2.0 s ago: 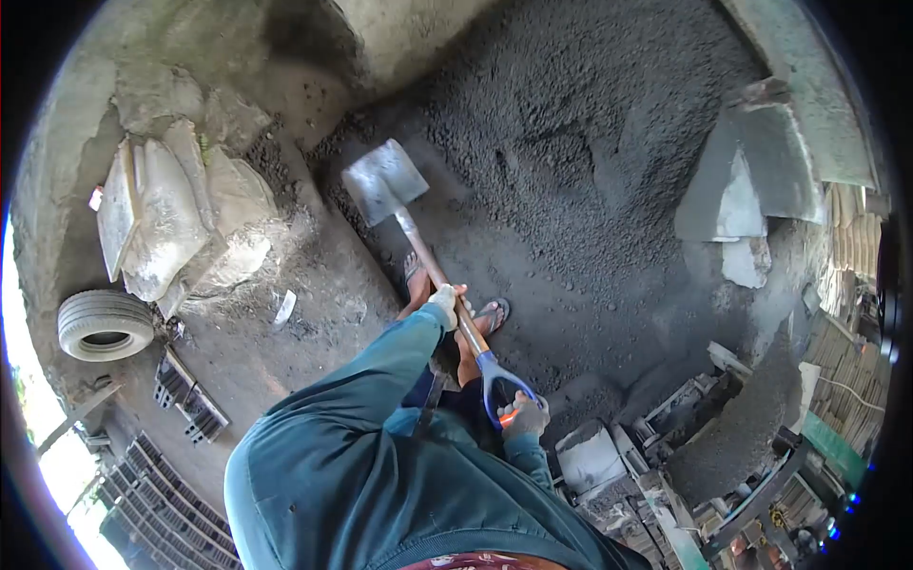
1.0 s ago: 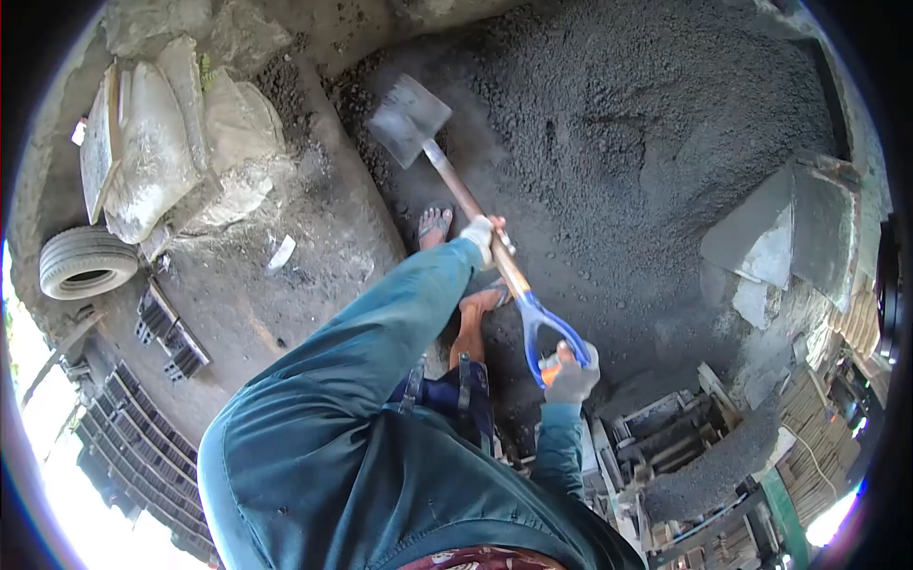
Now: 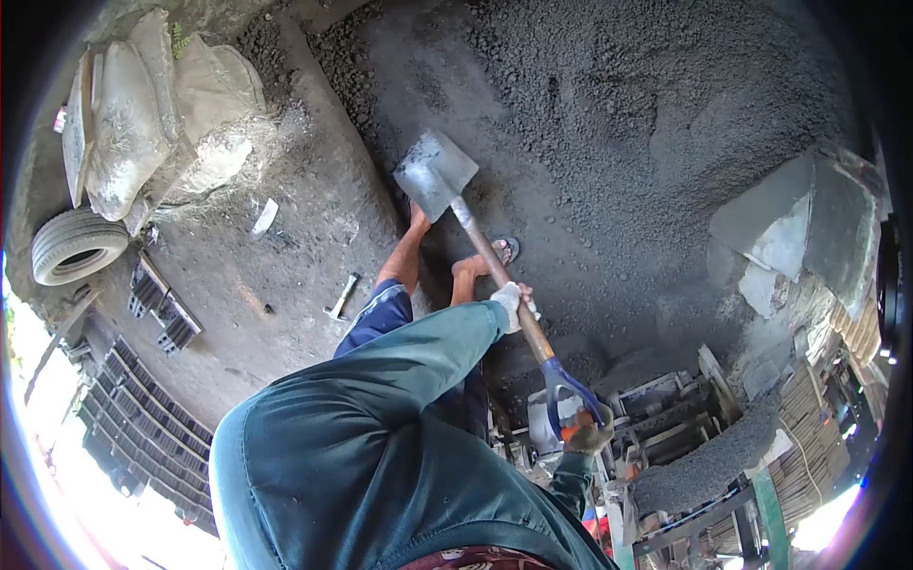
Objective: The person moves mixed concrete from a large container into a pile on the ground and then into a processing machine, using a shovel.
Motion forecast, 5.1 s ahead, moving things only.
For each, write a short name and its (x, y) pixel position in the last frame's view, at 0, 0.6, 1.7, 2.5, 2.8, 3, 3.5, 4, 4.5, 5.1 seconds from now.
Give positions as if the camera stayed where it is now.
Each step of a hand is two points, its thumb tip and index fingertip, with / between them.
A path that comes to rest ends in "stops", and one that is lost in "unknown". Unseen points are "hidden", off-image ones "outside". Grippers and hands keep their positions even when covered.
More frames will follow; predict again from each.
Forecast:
shovel with wooden shaft and blue D-handle: (491, 264) (430, 197) (408, 128) (354, 173) hidden (149, 69) (611, 379) (694, 395) (608, 485) (670, 506)
left hand: (521, 288)/(524, 290) (453, 219)/(450, 219) (431, 144)/(427, 148) (394, 149)/(393, 171) unknown
right hand: (578, 407)/(587, 404) (487, 334)/(494, 331) (478, 253)/(484, 250) (570, 359)/(557, 356) outside (639, 383)/(695, 339) (593, 503)/(609, 502) (439, 406)/(441, 402) (339, 465)/(336, 457) (577, 523)/(578, 517)

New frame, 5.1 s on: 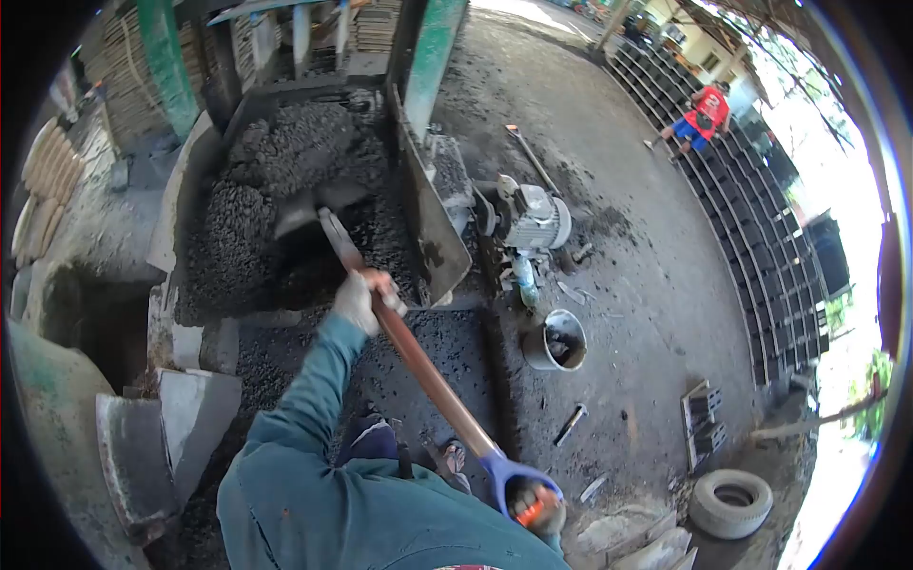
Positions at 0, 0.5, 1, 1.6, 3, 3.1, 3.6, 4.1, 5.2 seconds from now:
shovel with wooden shaft and blue D-handle: (397, 331) (424, 407) (463, 480) (402, 315) (357, 284) (378, 290) (407, 371) (435, 392) (506, 569)
left hand: (383, 276)/(379, 283) (426, 364)/(417, 374) (481, 467)/(473, 470) (380, 211)/(377, 221) (309, 204)/(318, 218) (326, 211)/(328, 226) (401, 332)/(398, 336) (437, 370)/(434, 378) outside
right hand: (543, 490)/(540, 498) (545, 523)/(545, 519) outside (529, 493)/(512, 484) (569, 407)/(580, 404) (553, 410)/(558, 409) (532, 497)/(532, 499) (548, 478)/(548, 478) (497, 528)/(494, 527)

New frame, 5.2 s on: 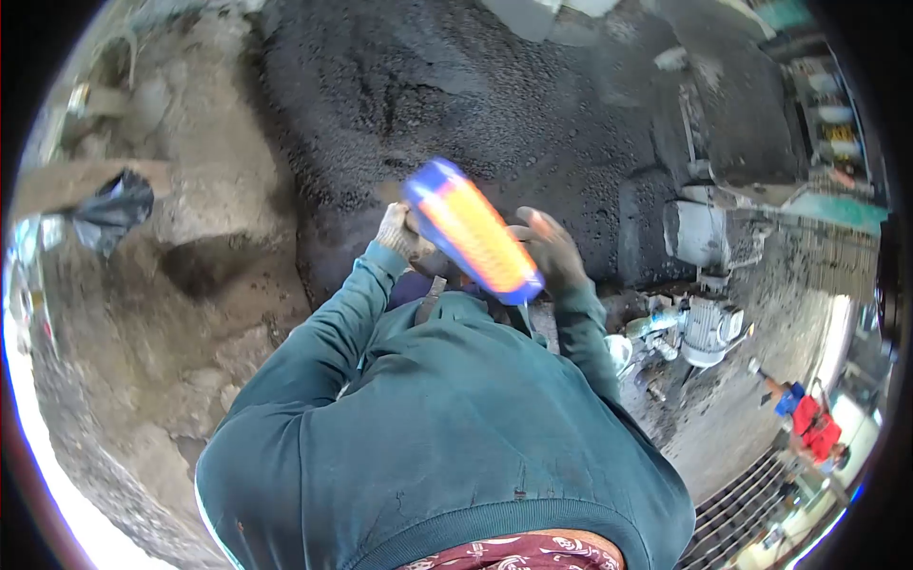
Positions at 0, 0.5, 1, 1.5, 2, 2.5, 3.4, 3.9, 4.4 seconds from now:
shovel with wooden shaft and blue D-handle: (435, 235) (354, 201) (355, 321) (358, 210) (481, 81) outside (335, 201) (408, 170) outside
left hand: (424, 197)/(422, 205) (212, 314)/(229, 291) (353, 487)/(376, 480) (311, 329)/(325, 331) (320, 181)/(338, 190) (314, 110)/(329, 113) (274, 288)/(285, 290) (298, 269)/(315, 280) outside
right hand: (540, 213)/(519, 220) (445, 129)/(452, 127) (340, 330)/(346, 334) (352, 184)/(355, 185) (497, 48)/(501, 50) outside (336, 182)/(337, 184) (409, 146)/(415, 144) outside

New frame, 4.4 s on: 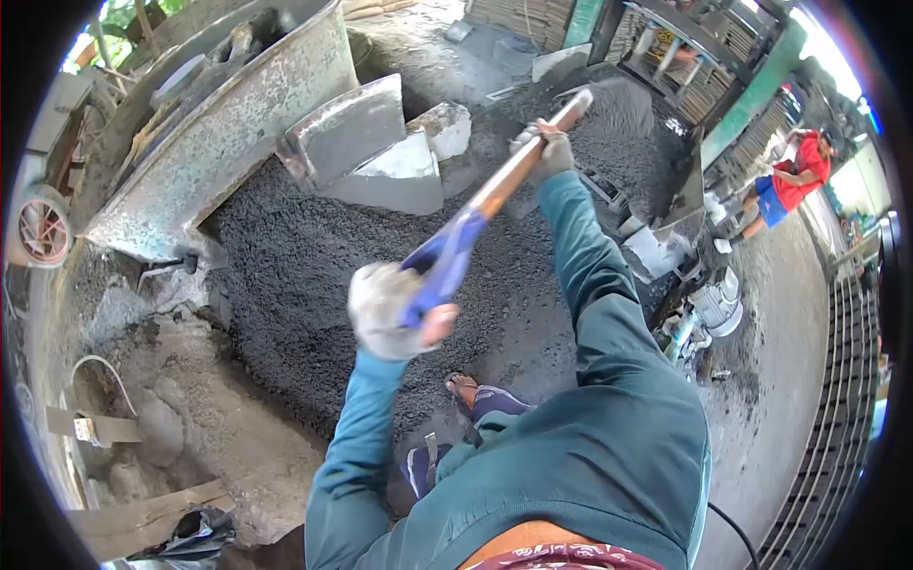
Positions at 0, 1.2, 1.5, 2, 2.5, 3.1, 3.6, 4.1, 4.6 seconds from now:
shovel with wooden shaft and blue D-handle: (511, 174) (462, 517) (441, 469) (470, 400) (578, 210) (429, 402) (392, 424) (443, 328) (531, 292)
left hand: (454, 304)/(421, 286) outside (460, 553)/(472, 550) (424, 526)/(442, 527) (517, 356)/(490, 343) outside/(302, 549) (420, 462)/(388, 462) (418, 302)/(389, 313) (552, 253)/(525, 250)
right hand: (540, 121)/(540, 127) (448, 511)/(452, 512) (425, 456)/(428, 455) (458, 377)/(461, 377) (600, 142)/(588, 146) (448, 373)/(428, 363) (437, 388)/(436, 378) (607, 454)/(602, 456) (602, 385)/(603, 375)

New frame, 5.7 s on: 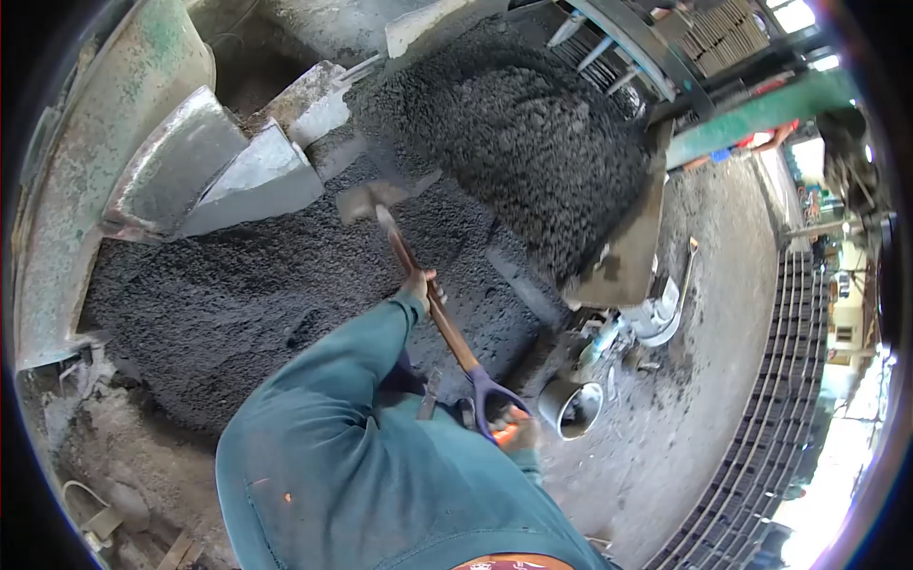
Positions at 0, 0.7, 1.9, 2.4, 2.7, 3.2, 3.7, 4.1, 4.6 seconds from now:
shovel with wooden shaft and blue D-handle: (427, 292) (461, 272) (466, 228) (462, 268) (454, 358) (451, 449) (466, 315) (460, 334) (433, 420)
left hand: (433, 271)/(431, 280) (483, 289)/(473, 289) (479, 241)/(470, 238) (476, 269)/(472, 273) (456, 338)/(453, 339) (447, 452)/(447, 451) (431, 316)/(414, 321) (420, 332)/(401, 335) (436, 427)/(435, 427)
right hand: (511, 408)/(512, 413) (524, 363)/(527, 369) (518, 310)/(512, 309) (510, 366)/(512, 366) (503, 451)/(514, 439) (457, 542)/(458, 540) (445, 362)/(446, 364) (435, 398)/(436, 396) (440, 514)/(444, 514)

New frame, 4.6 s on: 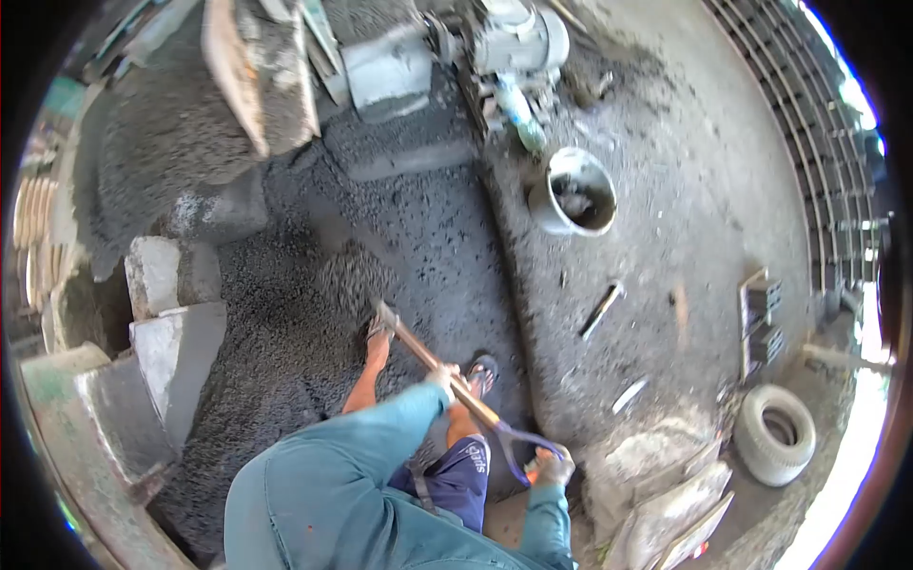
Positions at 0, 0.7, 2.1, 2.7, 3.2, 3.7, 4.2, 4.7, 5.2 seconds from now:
shovel with wooden shaft and blue D-handle: (435, 368) (277, 346) (159, 260) (218, 332) (363, 479) (279, 458) (146, 259) (101, 508) hidden
left hand: (455, 365)/(453, 367) (249, 346)/(248, 357) (145, 201)/(151, 215) (158, 309)/(157, 316) (357, 513)/(346, 514) (192, 400)/(266, 433) (133, 136)/(170, 147) (37, 232)/(79, 263) unknown
right hand: (540, 450)/(544, 446) (560, 447)/(561, 448) (461, 558)/(486, 511) (523, 540)/(532, 528) outside outside (323, 514)/(325, 497) unknown

